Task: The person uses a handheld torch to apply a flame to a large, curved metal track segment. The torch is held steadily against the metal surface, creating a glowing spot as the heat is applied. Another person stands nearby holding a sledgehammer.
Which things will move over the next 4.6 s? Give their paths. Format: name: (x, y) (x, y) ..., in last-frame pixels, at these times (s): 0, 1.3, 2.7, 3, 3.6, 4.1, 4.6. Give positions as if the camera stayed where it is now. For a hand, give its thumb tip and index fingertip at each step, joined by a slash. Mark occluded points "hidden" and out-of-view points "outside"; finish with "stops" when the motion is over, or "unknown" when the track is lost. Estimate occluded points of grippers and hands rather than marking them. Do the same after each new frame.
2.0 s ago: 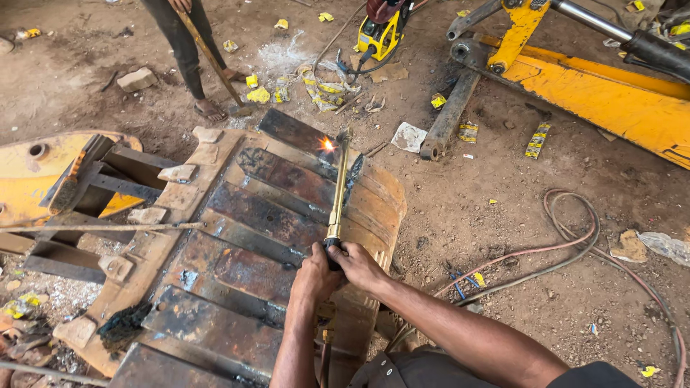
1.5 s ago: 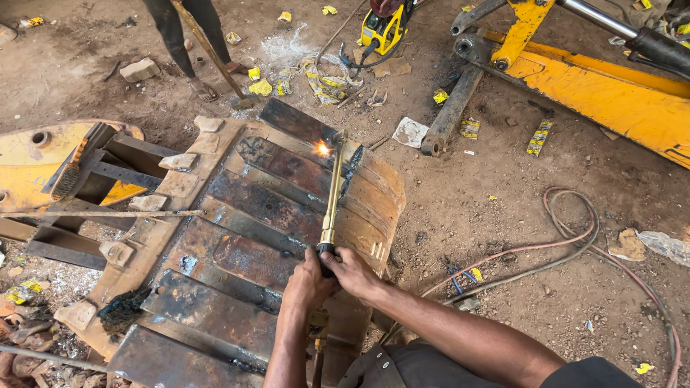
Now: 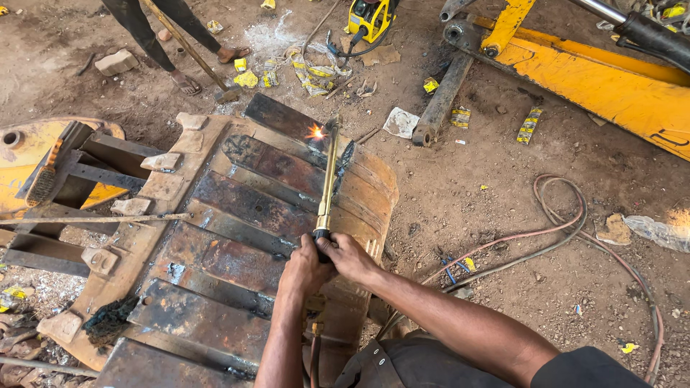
brass gas cutting torch: (325, 210) (330, 208) (322, 220) (327, 206) (331, 198) (325, 214) (322, 222)
left hand: (335, 266)/(311, 247) (339, 263)/(315, 243) (333, 274)/(307, 256) (337, 257)/(314, 242) (344, 253)/(314, 231) (338, 269)/(309, 250) (335, 279)/(305, 258)
right hand: (318, 242)/(320, 250) (324, 238)/(327, 250) (317, 254)/(317, 260) (324, 236)/(324, 247) (328, 224)/(324, 235) (322, 245)/(321, 257) (318, 253)/(316, 262)

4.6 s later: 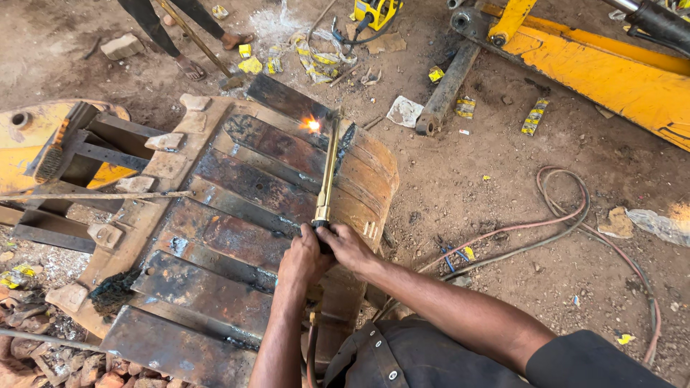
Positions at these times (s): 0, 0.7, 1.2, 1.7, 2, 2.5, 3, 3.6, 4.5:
brass gas cutting torch: (323, 200) (329, 175) (329, 177) (323, 196) (324, 195) (331, 173) (329, 180) (321, 199) (332, 176)
left hand: (335, 255)/(307, 235) (344, 229)/(312, 207) (340, 232)/(312, 211) (335, 252)/(307, 232) (337, 250)/(308, 230) (340, 227)/(313, 205) (339, 234)/(312, 215) (333, 255)/(306, 234) (345, 229)/(315, 208)
right hand: (319, 229)/(317, 240) (326, 200)/(325, 216) (325, 205)/(324, 221) (318, 226)/(320, 240) (318, 223)/(320, 235) (328, 200)/(330, 218) (323, 207)/(324, 221) (315, 229)/(317, 242) (327, 201)/(326, 215)

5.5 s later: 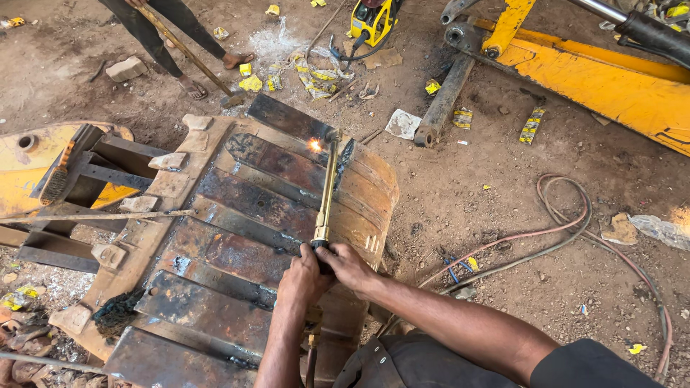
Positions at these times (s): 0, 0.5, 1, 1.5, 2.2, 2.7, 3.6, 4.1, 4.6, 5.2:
brass gas cutting torch: (322, 220) (331, 207) (329, 189) (323, 207) (324, 218) (332, 195) (324, 206) (320, 215) (327, 204) (330, 191)
left hand: (336, 275)/(306, 256) (342, 257)/(312, 238) (342, 241)/(313, 220) (339, 262)/(307, 241) (336, 273)/(308, 253) (346, 249)/(315, 228) (337, 260)/(308, 239) (336, 271)/(304, 250) (341, 258)/(311, 237) (342, 246)/(312, 222)
right hand: (318, 249)/(319, 264) (326, 235)/(323, 247) (326, 214)/(326, 230) (319, 235)/(321, 249) (320, 246)/(318, 259) (329, 222)/(326, 236) (320, 233)/(317, 244) (315, 244)/(314, 257) (324, 231)/(321, 243) (326, 217)/(321, 229)

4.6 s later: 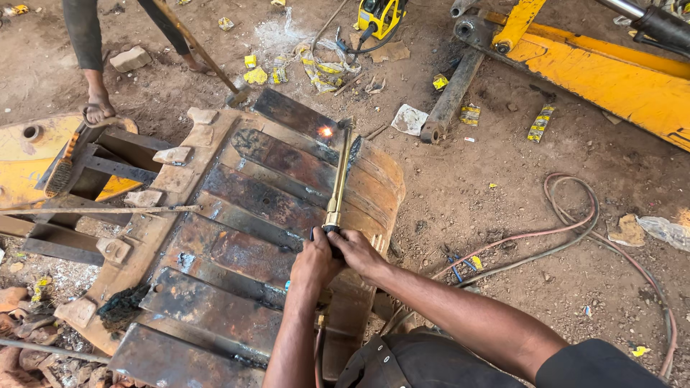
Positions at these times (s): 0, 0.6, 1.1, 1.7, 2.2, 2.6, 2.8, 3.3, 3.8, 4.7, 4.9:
brass gas cutting torch: (334, 206) (338, 193) (328, 213) (327, 217) (335, 199) (336, 192) (335, 195) (327, 215) (327, 215) (337, 192) (333, 199)
left hand: (348, 261)/(318, 239) (349, 249)/(319, 224) (340, 270)/(312, 248) (338, 272)/(311, 251) (346, 255)/(319, 233) (347, 248)/(320, 223) (345, 251)/(320, 229) (336, 269)/(313, 252) (337, 269)/(313, 250) (348, 248)/(320, 223) (343, 254)/(317, 233)
right hand: (331, 234)/(328, 245) (333, 220)/(328, 231) (324, 243)/(323, 255) (320, 245)/(320, 257) (329, 228)/(327, 238) (331, 220)/(329, 233) (329, 225)/(329, 237) (321, 245)/(322, 257) (321, 245)/(321, 257) (331, 220)/(330, 232) (327, 227)/(326, 239)

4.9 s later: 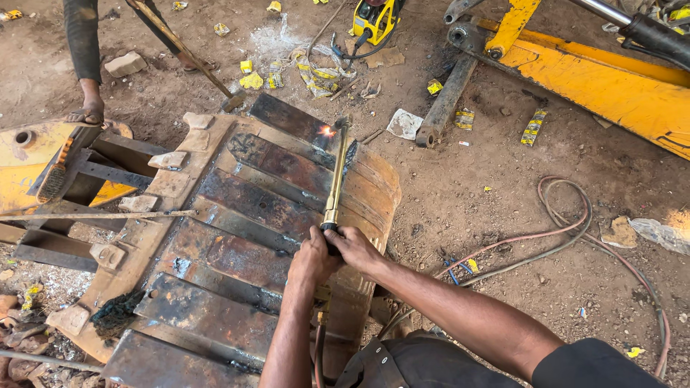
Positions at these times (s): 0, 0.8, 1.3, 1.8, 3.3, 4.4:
brass gas cutting torch: (332, 204) (321, 226) (329, 212) (334, 199) (330, 213) (329, 215)
left hand: (343, 259)/(316, 238) (336, 283)/(308, 263) (341, 266)/(315, 247) (344, 254)/(317, 232) (342, 267)/(314, 248) (343, 269)/(313, 252)
right hand: (326, 232)/(326, 244) (315, 258)/(316, 268) (325, 242)/(327, 253) (328, 226)/(329, 238) (325, 243)/(325, 252) (321, 247)/(322, 254)

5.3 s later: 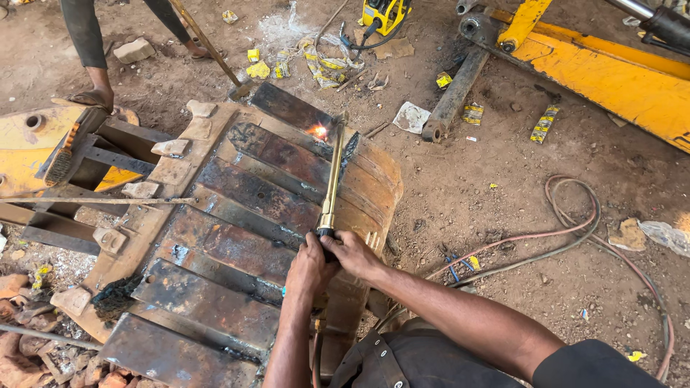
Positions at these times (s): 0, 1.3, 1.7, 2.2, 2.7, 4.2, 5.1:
brass gas cutting torch: (328, 208) (325, 212) (328, 223) (329, 206) (330, 183) (322, 217) (315, 218)
left hand: (340, 261)/(314, 244) (335, 268)/(309, 248) (328, 277)/(311, 258) (330, 253)/(311, 239) (337, 241)/(311, 214) (314, 269)/(299, 251) (306, 272)/(293, 252)
right hand: (323, 240)/(324, 245) (319, 240)/(319, 252) (326, 251)/(317, 257) (330, 228)/(316, 238) (328, 202)/(315, 212) (316, 237)/(304, 254) (306, 240)/(298, 255)

